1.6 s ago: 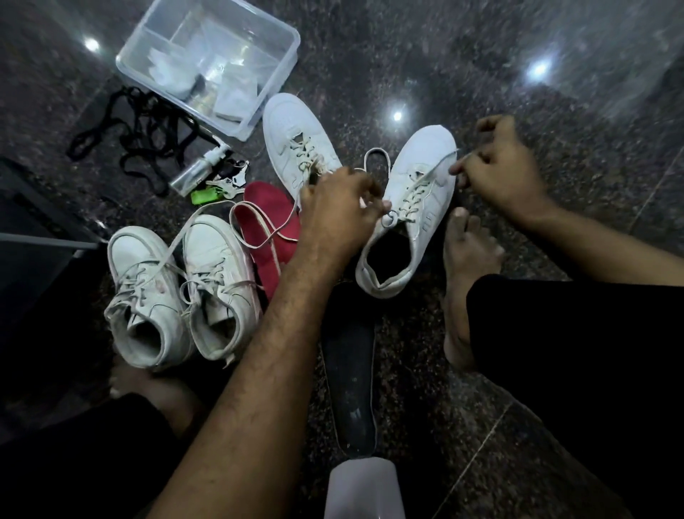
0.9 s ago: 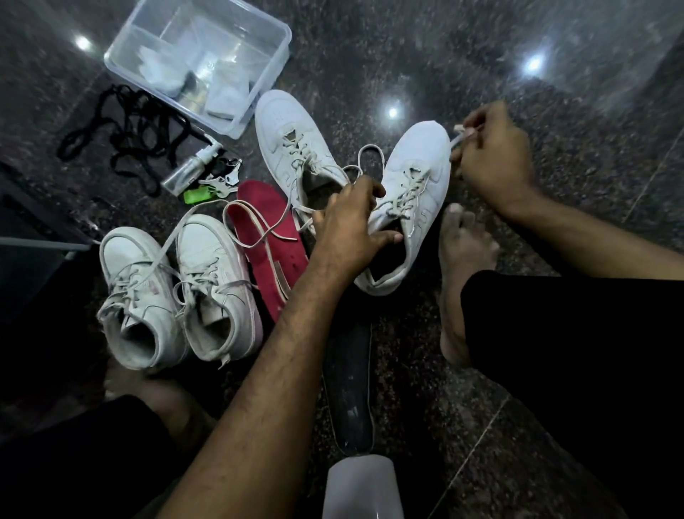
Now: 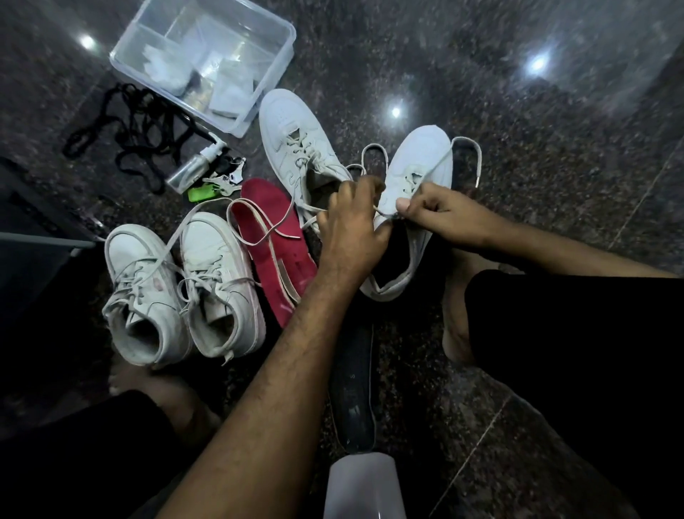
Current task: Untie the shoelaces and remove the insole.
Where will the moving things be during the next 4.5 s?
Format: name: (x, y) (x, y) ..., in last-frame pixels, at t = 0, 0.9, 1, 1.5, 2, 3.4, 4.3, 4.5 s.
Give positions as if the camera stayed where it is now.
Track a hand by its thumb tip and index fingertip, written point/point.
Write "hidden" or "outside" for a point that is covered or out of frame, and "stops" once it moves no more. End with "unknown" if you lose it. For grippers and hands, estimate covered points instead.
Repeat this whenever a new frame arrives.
white low-top sneaker: (409, 209) (403, 209) (403, 210) (405, 210) (403, 208) (397, 207) stops
left hand: (395, 218)/(380, 190) (400, 201)/(398, 189) (396, 200)/(396, 186) (384, 198)/(383, 181) (391, 192)/(374, 173) (333, 144)/(350, 157) (293, 117)/(310, 109) (292, 122)/(289, 120)
right hand: (395, 205)/(418, 230) (404, 205)/(396, 205) (401, 195)/(396, 206) (396, 197)/(398, 197) (407, 193)/(406, 206) (385, 195)/(401, 210) (402, 174)/(401, 171) (423, 144)/(417, 146)

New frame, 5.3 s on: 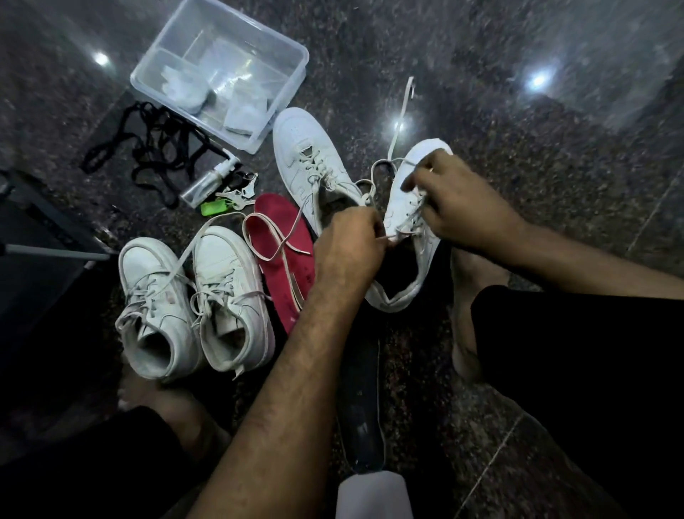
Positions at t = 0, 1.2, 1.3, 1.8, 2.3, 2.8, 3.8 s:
white low-top sneaker: (408, 223) (395, 185) (382, 196) (381, 202) (378, 199) (373, 203) (377, 198)
left hand: (391, 237)/(381, 232) (414, 202)/(388, 182) (402, 210)/(376, 183) (358, 217)/(348, 199) (362, 220)/(351, 201) (386, 228)/(367, 196) (375, 214)/(373, 202)
right hand: (423, 206)/(407, 189) (414, 203)/(410, 184) (405, 214)/(400, 195) (408, 214)/(409, 196) (400, 223)/(407, 218) (391, 201)/(394, 207) (394, 243)/(396, 241)

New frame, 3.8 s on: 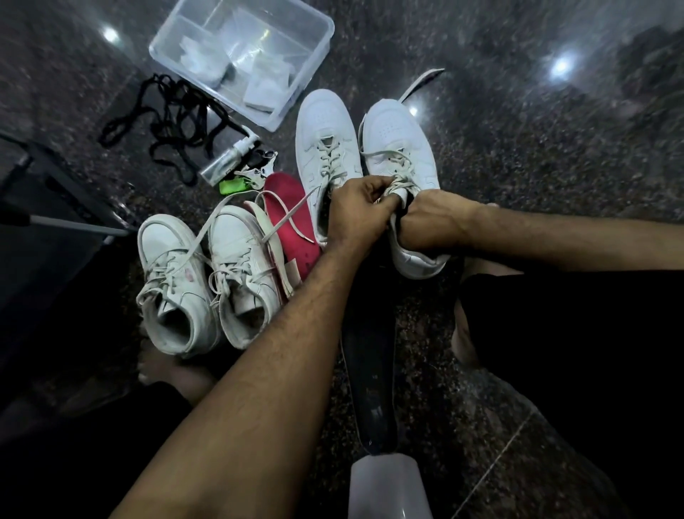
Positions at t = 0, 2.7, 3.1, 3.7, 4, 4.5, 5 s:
white low-top sneaker: (402, 180) (410, 177) (409, 176) (410, 177) (401, 183) (404, 166) (400, 165)
left hand: (400, 196)/(397, 184) (400, 196)/(395, 179) (402, 194)/(395, 179) (400, 195)/(397, 180) (402, 211)/(416, 160) (406, 191)/(409, 168) (416, 194)/(409, 168)

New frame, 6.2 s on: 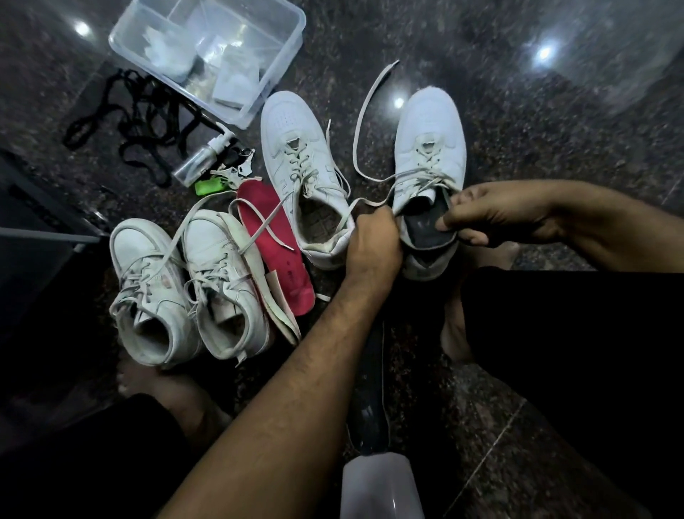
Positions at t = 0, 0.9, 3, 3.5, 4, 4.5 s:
white low-top sneaker: (429, 174) (406, 116) (351, 83) (351, 83) (367, 102) (463, 103)
white low-top sneaker: (306, 178) (306, 178) (306, 178) (306, 178) (306, 178) (288, 161)
black insole: (427, 223) (438, 183) (410, 136) (386, 211) (390, 230) (390, 230)
left hand: (393, 220)/(387, 224) (405, 184)/(411, 196) (371, 170)/(406, 182) (370, 255)/(358, 199) (375, 197)/(362, 165) (341, 203)/(326, 184)
right hand: (438, 225)/(476, 234) (455, 188)/(470, 203) (461, 192)/(459, 177) (416, 225)/(412, 227) (429, 144)/(435, 131) (464, 145)/(478, 144)

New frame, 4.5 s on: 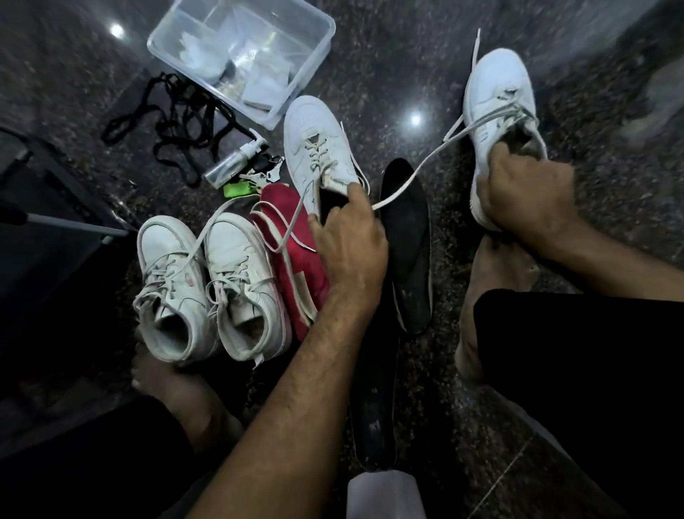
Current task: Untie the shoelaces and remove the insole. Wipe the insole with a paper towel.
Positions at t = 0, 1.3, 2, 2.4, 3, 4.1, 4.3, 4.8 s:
white low-top sneaker: (503, 128) (479, 109) (518, 130) stops
white low-top sneaker: (323, 171) (338, 159) (340, 177) stops
clear plastic container: (242, 51) (242, 51) (242, 51) (242, 51) (242, 41) (253, 69) (245, 68) (266, 93)
folded white paper towel: (267, 81) (267, 81) (267, 81) (267, 81) (267, 81) (283, 76) (288, 47) (364, 91)
left hand: (368, 215)/(356, 195) (350, 137)/(347, 147) (357, 161)/(349, 146) (242, 86)/(233, 84) (273, 116)/(255, 93) (293, 126)/(272, 111) (295, 125)/(274, 103) (357, 84)/(350, 73)
right hand: (494, 167)/(508, 167) (488, 95)/(472, 113) (385, 161)/(379, 142) (303, 98)/(311, 95) (311, 82)/(307, 76) (301, 84)/(309, 78) (292, 68)/(306, 63) (367, 106)/(382, 120)

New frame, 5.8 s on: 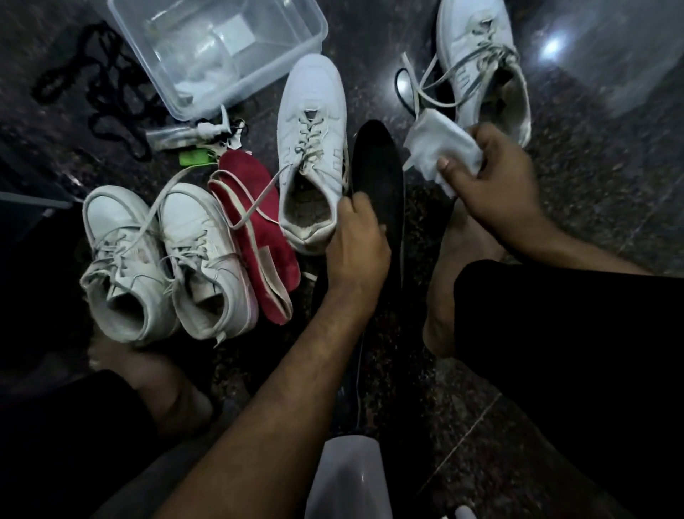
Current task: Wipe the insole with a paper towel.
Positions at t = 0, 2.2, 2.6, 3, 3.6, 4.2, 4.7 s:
black insole: (381, 193) (374, 155) (377, 151) (377, 158) (394, 159) (400, 175) (400, 172)
folded white paper towel: (441, 148) (386, 189) (376, 217) (384, 193) (378, 238) (370, 228) (369, 207)
left hand: (384, 223)/(370, 211) (367, 214)/(366, 219) (365, 211)/(366, 214) (363, 218)/(364, 220) (359, 217)/(360, 217) (368, 228)/(365, 189) (360, 229)/(367, 180)
right hand: (443, 158)/(455, 156) (377, 232)/(382, 219) (390, 224)/(387, 221) (387, 204)/(393, 203) (398, 233)/(380, 234) (390, 254)/(382, 248) (378, 223)/(376, 226)

